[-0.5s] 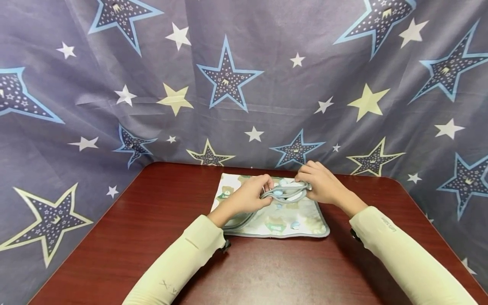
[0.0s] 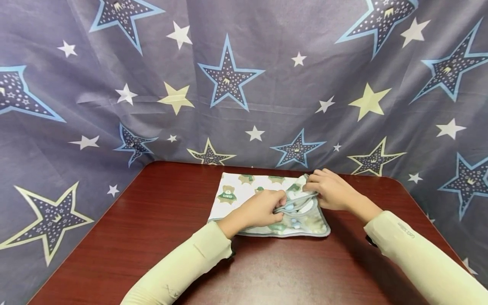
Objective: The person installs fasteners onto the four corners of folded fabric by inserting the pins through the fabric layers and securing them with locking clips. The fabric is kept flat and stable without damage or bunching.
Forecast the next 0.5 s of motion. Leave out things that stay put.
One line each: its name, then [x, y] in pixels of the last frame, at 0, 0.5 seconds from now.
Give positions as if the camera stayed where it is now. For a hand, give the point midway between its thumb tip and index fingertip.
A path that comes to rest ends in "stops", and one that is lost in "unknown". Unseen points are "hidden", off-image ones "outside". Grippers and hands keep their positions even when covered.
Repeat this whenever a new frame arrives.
left hand: [275, 209] [278, 222]
right hand: [304, 193] [311, 210]

